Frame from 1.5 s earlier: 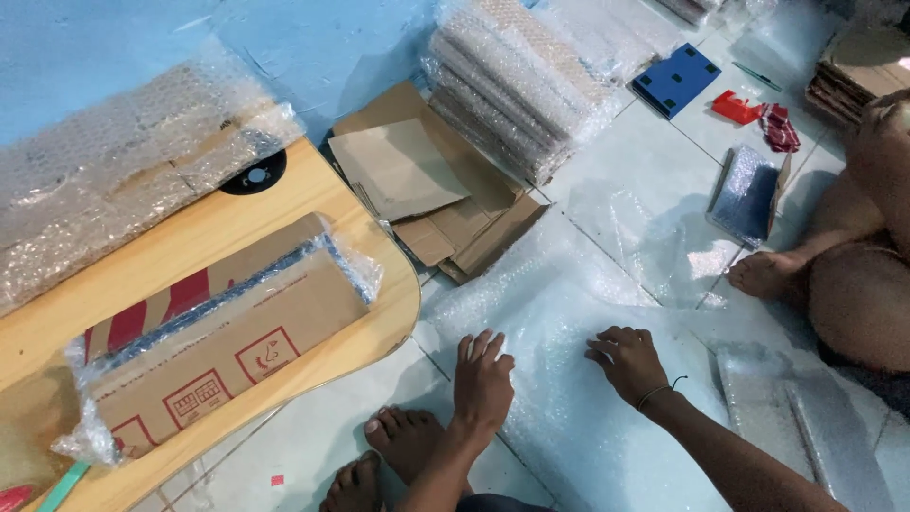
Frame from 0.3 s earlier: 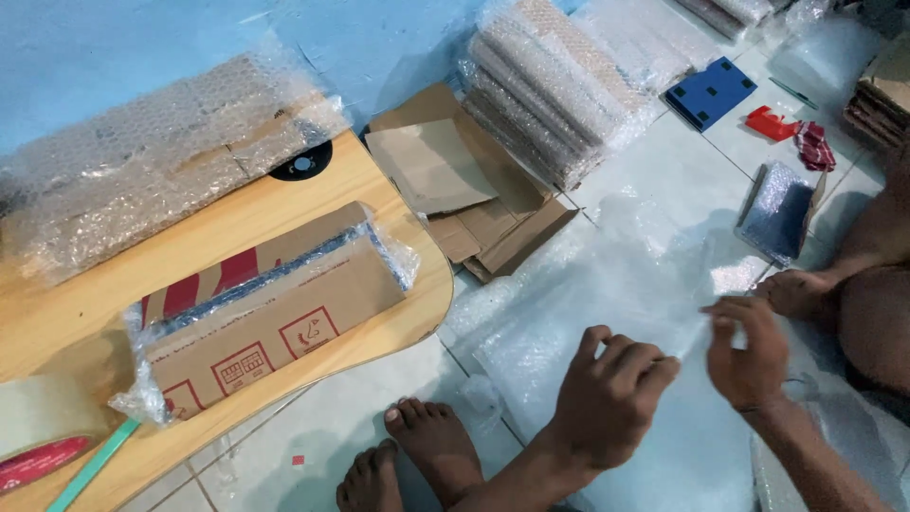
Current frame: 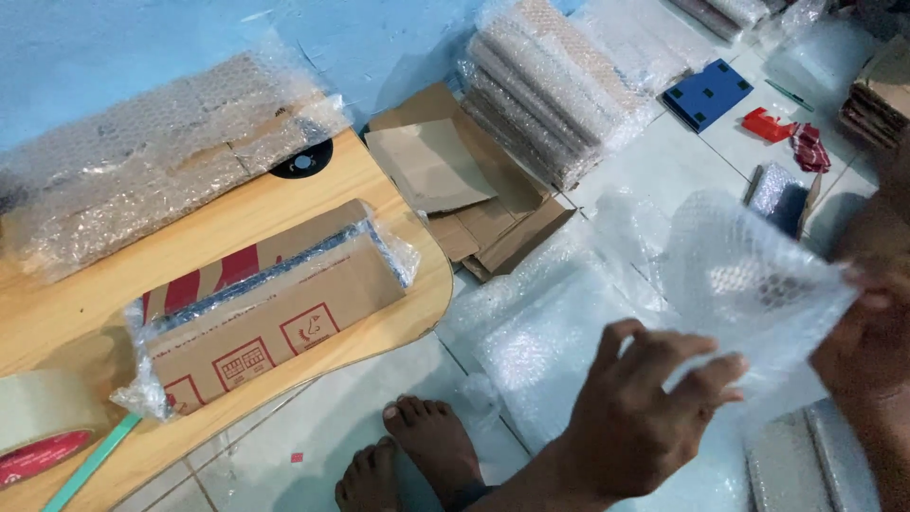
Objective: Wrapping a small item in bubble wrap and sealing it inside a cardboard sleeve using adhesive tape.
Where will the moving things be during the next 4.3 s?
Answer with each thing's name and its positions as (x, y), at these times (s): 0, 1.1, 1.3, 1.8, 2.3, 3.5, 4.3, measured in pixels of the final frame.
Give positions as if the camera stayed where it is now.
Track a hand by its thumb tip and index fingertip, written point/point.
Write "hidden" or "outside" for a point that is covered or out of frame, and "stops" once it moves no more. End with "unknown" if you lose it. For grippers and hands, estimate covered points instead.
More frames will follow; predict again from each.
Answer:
clear bubble wrap sheet: (725, 292) (521, 143) (395, 166) (277, 200) (227, 196) (181, 225) (160, 238)
left hand: (732, 393)/(735, 364) (19, 113)/(87, 90) outside (423, 454)/(429, 438) (447, 439)/(434, 433) (192, 336)/(197, 282) (235, 321)/(184, 266)
right hand: (846, 288)/(859, 280) (389, 432)/(383, 410) (377, 503)/(386, 447) (507, 207)/(390, 244) (283, 335)/(255, 304) (270, 247)/(279, 198) (404, 254)/(393, 238)

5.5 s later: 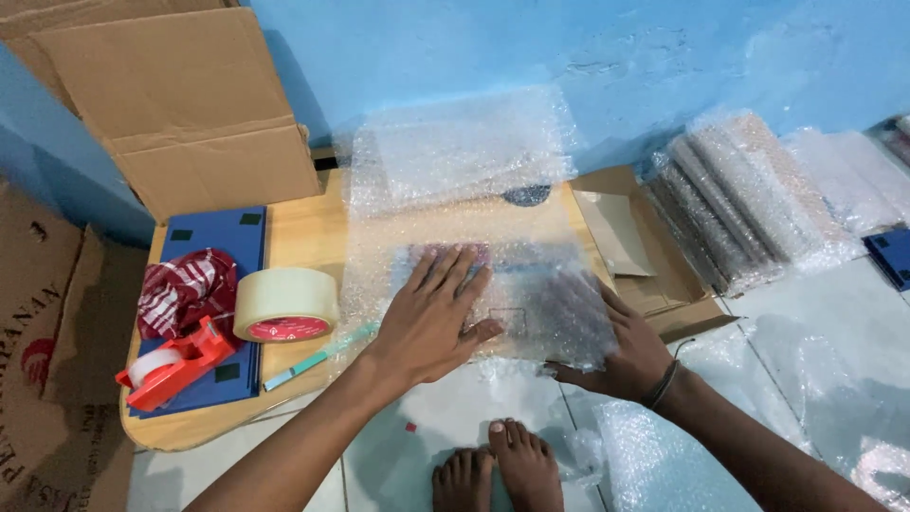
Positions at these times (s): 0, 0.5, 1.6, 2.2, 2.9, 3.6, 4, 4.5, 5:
item in red-printed cardboard sleeve: (505, 296) (532, 310) (713, 294) (610, 253) (508, 285) (496, 293) (494, 290) (489, 294) (486, 295)
left hand: (507, 323)/(486, 271) (498, 320)/(483, 267) (487, 319)/(485, 278) (453, 282)/(462, 254) (448, 372)/(447, 234) (439, 355)/(447, 252) (454, 358)/(451, 255) (454, 363)/(444, 266) (450, 363)/(442, 267)
right hand: (548, 357)/(557, 310) (594, 376)/(595, 354) (691, 380)/(680, 372) (710, 278)/(711, 272) (598, 310)/(585, 288) (580, 358)/(553, 220) (572, 343)/(552, 229) (559, 338)/(535, 233) (559, 340)/(537, 237)

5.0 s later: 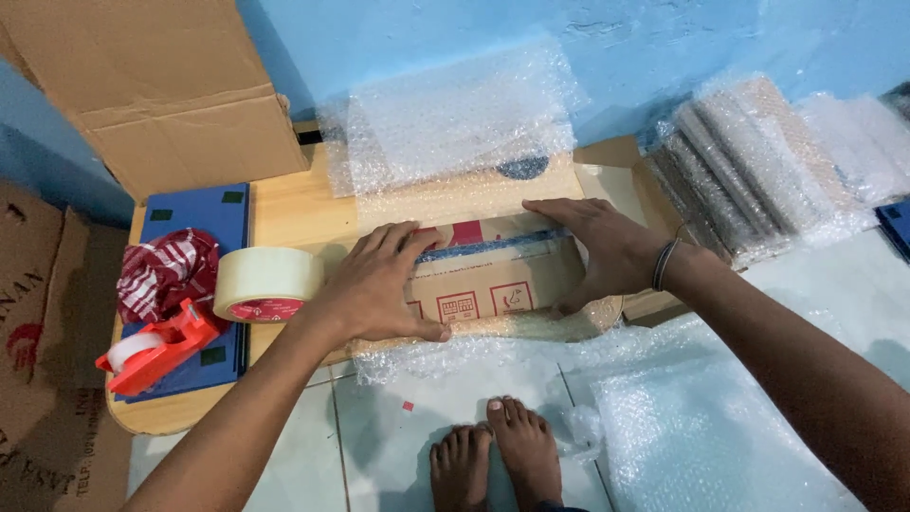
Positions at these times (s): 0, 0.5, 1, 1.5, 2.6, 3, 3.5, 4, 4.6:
left hand: (447, 341)/(437, 241) (472, 408)/(473, 292) (456, 372)/(451, 363) (445, 361)/(446, 364) (438, 279)/(436, 273) (441, 283)/(431, 277) (457, 352)/(433, 304) (418, 337)/(414, 324) (416, 287)/(419, 258)
right hand: (561, 314)/(537, 207) (543, 373)/(534, 327) (535, 380)/(524, 366) (537, 339)/(541, 333) (514, 265)/(507, 249) (520, 262)/(513, 245) (536, 298)/(520, 252) (536, 305)/(531, 292) (528, 281)/(513, 245)

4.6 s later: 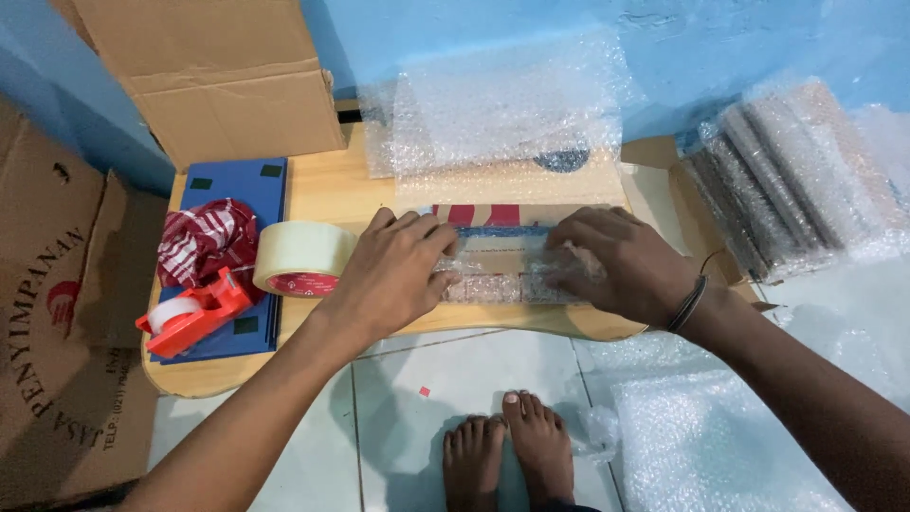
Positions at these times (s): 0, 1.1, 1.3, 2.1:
left hand: (448, 275)/(452, 246) (455, 251)/(458, 264) (455, 249)/(456, 262) (463, 231)/(466, 223)
right hand: (561, 277)/(547, 240) (478, 290)/(477, 282) (480, 293)/(477, 286) (489, 272)/(492, 255)

